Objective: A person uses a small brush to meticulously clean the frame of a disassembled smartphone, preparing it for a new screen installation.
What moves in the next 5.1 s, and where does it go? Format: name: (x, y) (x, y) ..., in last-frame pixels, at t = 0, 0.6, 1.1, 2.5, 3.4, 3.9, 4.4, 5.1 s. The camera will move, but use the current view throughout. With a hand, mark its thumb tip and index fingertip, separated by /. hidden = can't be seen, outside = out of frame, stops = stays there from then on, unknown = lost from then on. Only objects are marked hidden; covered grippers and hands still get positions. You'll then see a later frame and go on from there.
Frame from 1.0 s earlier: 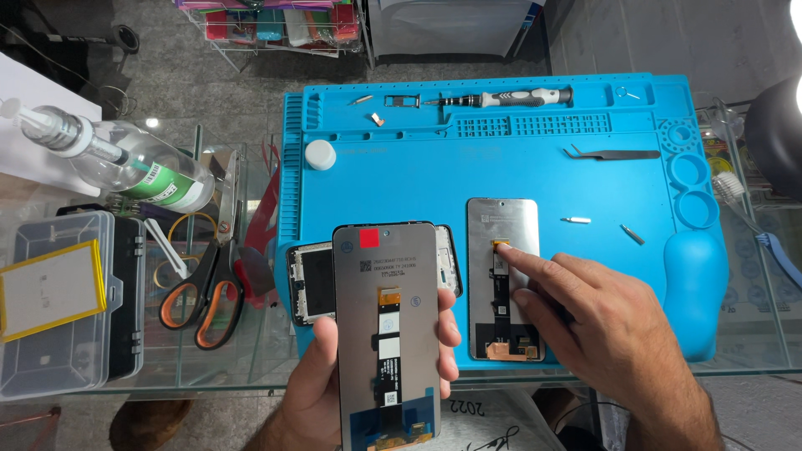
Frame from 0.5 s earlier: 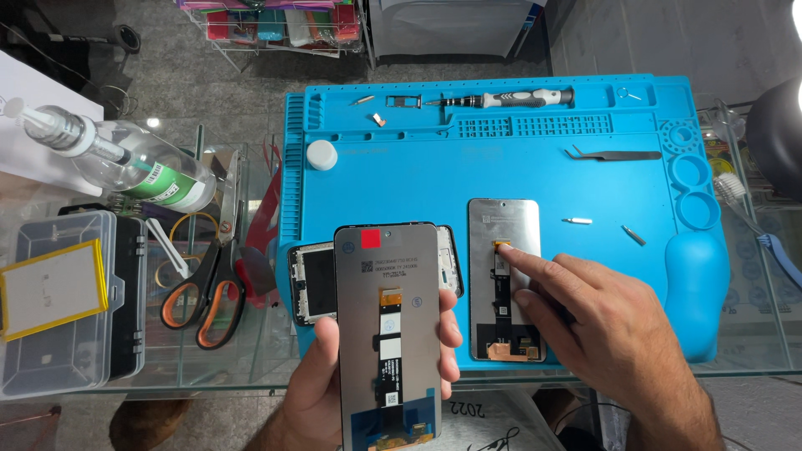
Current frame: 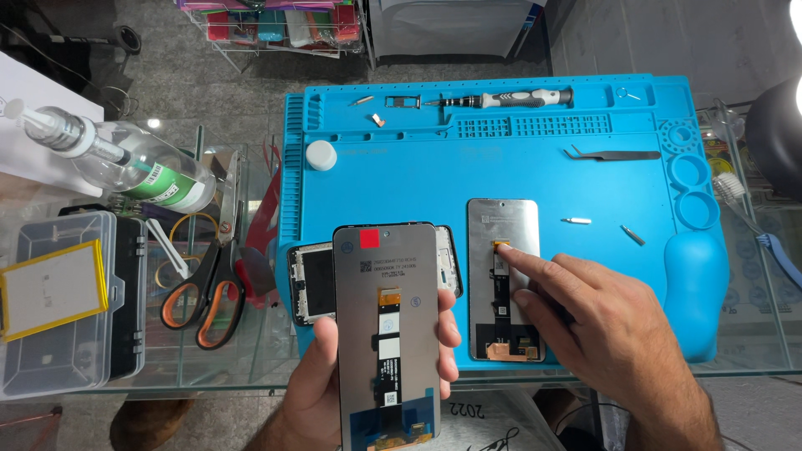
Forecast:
right hand: (524, 307)/(506, 254) (523, 306)/(506, 255) (523, 306)/(507, 253) (525, 304)/(510, 255) (540, 297)/(508, 257) (564, 285)/(542, 272) (560, 282)/(552, 271) (560, 305)/(557, 295)

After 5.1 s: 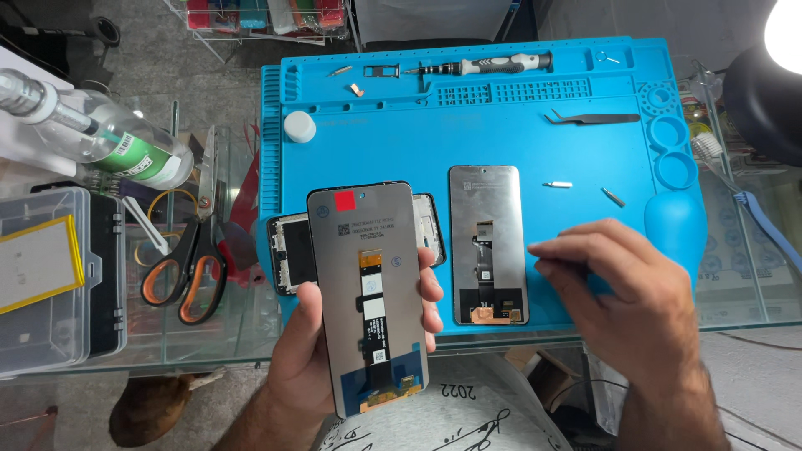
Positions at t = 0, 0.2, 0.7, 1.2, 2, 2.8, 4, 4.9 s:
phone screen panel with red sticker: (370, 296) (368, 296) (367, 300) (372, 301) (368, 301) (371, 302) (535, 271) (579, 249)
left hand: (306, 292)/(421, 255) (303, 293)/(423, 260) (304, 298)/(425, 262) (308, 298)/(427, 260) (305, 298)/(423, 260) (306, 296)/(426, 261) (490, 288)/(569, 244) (488, 245)/(512, 160)
right hand: (541, 269)/(537, 260) (530, 328)/(530, 297) (527, 332)/(519, 311) (523, 326)/(519, 312) (520, 329)/(521, 316) (522, 327)/(524, 314) (576, 328)/(556, 313) (619, 289)/(617, 286)

